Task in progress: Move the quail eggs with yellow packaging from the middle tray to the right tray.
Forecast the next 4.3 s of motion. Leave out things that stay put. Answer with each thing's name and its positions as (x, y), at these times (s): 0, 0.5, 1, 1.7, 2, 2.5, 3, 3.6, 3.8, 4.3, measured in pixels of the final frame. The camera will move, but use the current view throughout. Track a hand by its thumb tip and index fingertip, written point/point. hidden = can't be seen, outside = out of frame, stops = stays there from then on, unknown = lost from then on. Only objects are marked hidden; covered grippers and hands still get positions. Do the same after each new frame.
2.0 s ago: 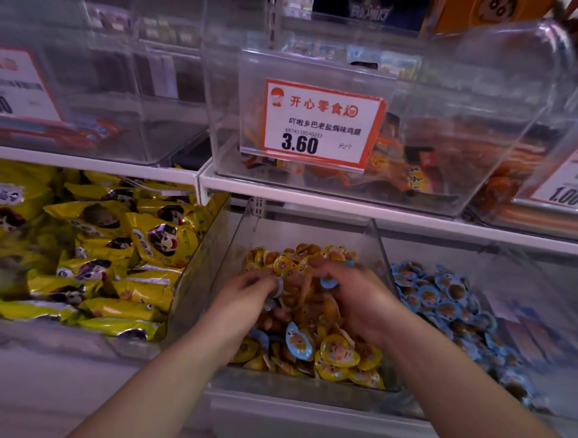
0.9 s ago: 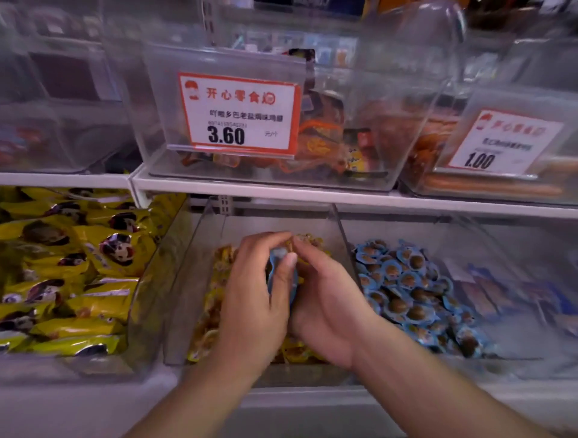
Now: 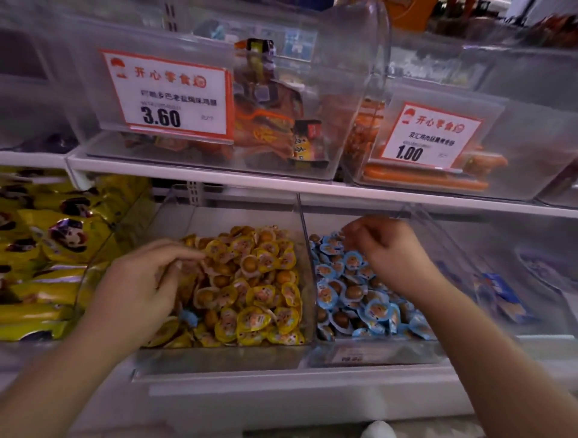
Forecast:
bunch of blue-wrapped quail eggs: (188, 318) (176, 318) (176, 309) (175, 297) (211, 267) (260, 257) (241, 266) (342, 252) (342, 252) hidden
left hand: (175, 263)/(208, 259) (118, 288)/(146, 270) (121, 277)/(145, 266) (129, 267)/(152, 260) (197, 272)/(202, 242) (204, 251)/(212, 247) (229, 255)/(235, 232) (246, 271)/(260, 256) (222, 257)/(235, 241) (120, 269)/(132, 244)
right hand: (354, 227)/(344, 238) (142, 340)/(149, 318) (155, 344)/(152, 307) (160, 296)/(163, 284) (206, 255)/(214, 252) (252, 245)/(248, 249) (243, 234)/(219, 255) (367, 218)/(350, 229) (385, 221)/(366, 220) (172, 332)/(155, 339)

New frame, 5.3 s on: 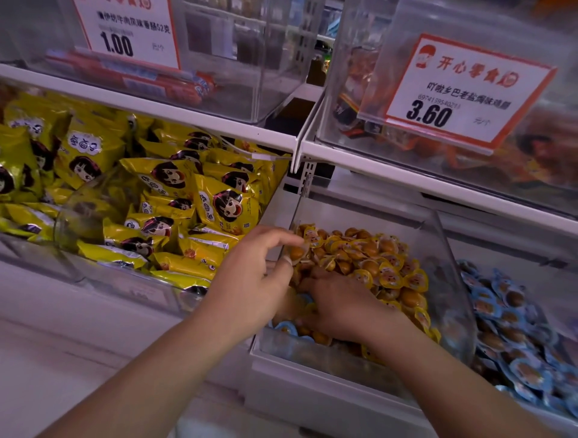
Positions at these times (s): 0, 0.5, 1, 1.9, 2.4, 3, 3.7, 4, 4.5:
bunch of blue-wrapped quail eggs: (287, 325) (287, 325) (292, 321) (300, 313) (401, 251) (460, 281) outside (564, 261) hidden
left hand: (286, 256)/(308, 240) (289, 256)/(309, 242) (289, 256)/(309, 244) (292, 254)/(310, 244) (367, 269)/(344, 224) (380, 269)/(374, 257) (475, 306)/(476, 238) (458, 284)/(451, 226) (339, 286)/(359, 293)
right hand: (294, 319)/(295, 284) (289, 320)/(293, 312) (292, 312)/(290, 308) (288, 330)/(272, 323) (366, 250)/(352, 241) (398, 263)/(385, 262) (443, 248)/(422, 239) (473, 250)/(465, 240) (435, 257)/(415, 247)

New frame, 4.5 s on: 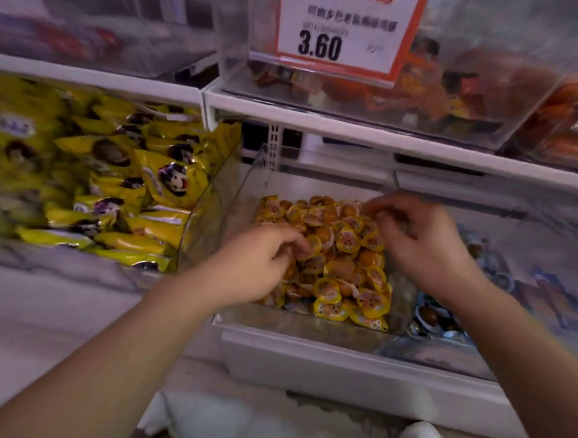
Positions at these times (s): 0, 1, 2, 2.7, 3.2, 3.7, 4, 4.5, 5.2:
blue-wrapped quail egg: hidden hidden hidden (382, 234) (408, 230) (388, 233) (360, 247) (333, 259) (332, 261)
left hand: (289, 251)/(310, 255) (294, 293)/(298, 274) (219, 189)/(238, 190) (318, 232)/(322, 207) (274, 286)/(274, 256) (282, 256)/(288, 233) (263, 298)/(259, 281) (301, 302)/(292, 279) (287, 295)/(290, 263)
right hand: (379, 212)/(360, 205) (331, 261)/(325, 237) (257, 289)/(258, 280) (371, 213)/(366, 205) (398, 215)/(393, 206) (374, 225)/(374, 209) (345, 256)/(339, 234) (322, 271)/(313, 249) (321, 272)/(311, 250)

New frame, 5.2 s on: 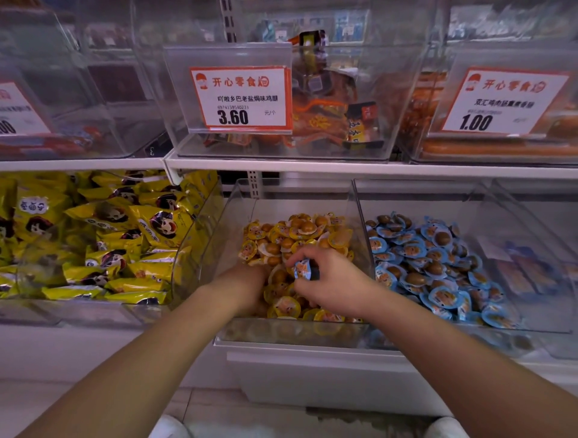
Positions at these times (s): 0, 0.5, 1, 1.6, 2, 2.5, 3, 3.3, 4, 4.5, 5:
blue-wrapped quail egg: (303, 270) (302, 266) (347, 239) hidden hidden hidden hidden hidden hidden hidden hidden
left hand: (277, 308)/(278, 279) (278, 293)/(276, 258) (329, 241)/(320, 210) (341, 310)/(347, 273) (303, 282)/(292, 269) (326, 319)/(315, 303) (322, 269)/(316, 258) (349, 301)/(355, 264) (343, 293)/(340, 271) (332, 315)/(331, 301) (295, 235)/(296, 222)
right hand: (294, 281)/(284, 264) (293, 276)/(286, 259) (333, 213)/(326, 216) (347, 243)/(344, 227) (355, 247)/(343, 228) (359, 251)/(341, 230) (358, 251)/(341, 230) (356, 250)/(342, 233) (357, 250)/(341, 232) (356, 249)/(340, 233) (315, 259)/(303, 241)

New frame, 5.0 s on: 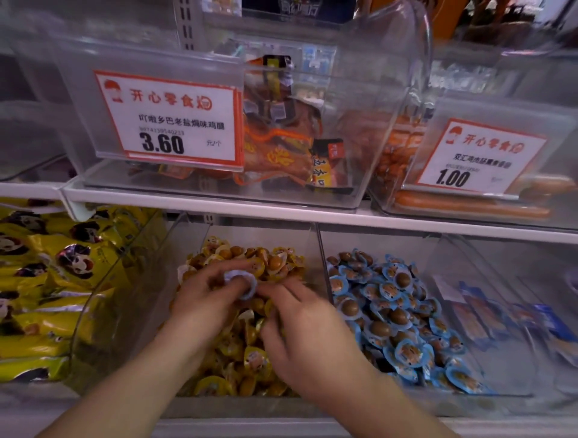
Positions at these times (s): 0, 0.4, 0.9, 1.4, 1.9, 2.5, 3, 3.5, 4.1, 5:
few blue-wrapped quail eggs: (240, 283) (236, 303) (231, 331) (225, 360) (266, 295) (255, 298) (246, 301) (283, 284) (347, 281) hidden
handful of yellow-wrapped quail eggs: hidden (229, 321) (219, 295) (220, 284) (227, 276) (227, 276) hidden hidden hidden hidden
left hand: (248, 278)/(250, 263) (204, 303)/(211, 306) (213, 320)/(216, 292) (195, 303)/(199, 275) (249, 374)/(244, 333) (225, 322)/(222, 320) (243, 296)/(242, 277) (291, 307)/(288, 238) (292, 314)/(294, 281) (276, 285)/(273, 285)
right hand: (268, 316)/(256, 289) (258, 329)/(267, 320) (236, 284)/(218, 298) (242, 259)/(213, 270) (255, 303)/(251, 273) (256, 298)/(248, 287) (237, 279)/(225, 286) (274, 270)/(266, 260) (342, 274)/(344, 253) (318, 287)/(309, 255)

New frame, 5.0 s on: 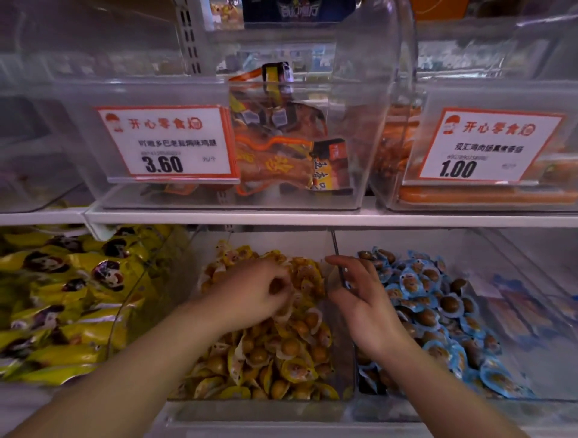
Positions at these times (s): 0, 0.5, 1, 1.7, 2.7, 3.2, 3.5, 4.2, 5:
left hand: (292, 289)/(290, 289) (262, 302)/(256, 298) (289, 307)/(284, 296) (314, 343)/(295, 291) (177, 321)/(171, 270) (177, 315)/(177, 279) (181, 315)/(174, 277) (183, 312)/(177, 277) (186, 306)/(176, 280)
right hand: (333, 289)/(323, 257) (336, 291)/(324, 257) (334, 290)/(323, 258) (346, 292)/(356, 282) (270, 322)/(275, 308) (209, 314)/(213, 281) (267, 317)/(271, 307) (243, 287)/(252, 281) (246, 303)/(245, 286)

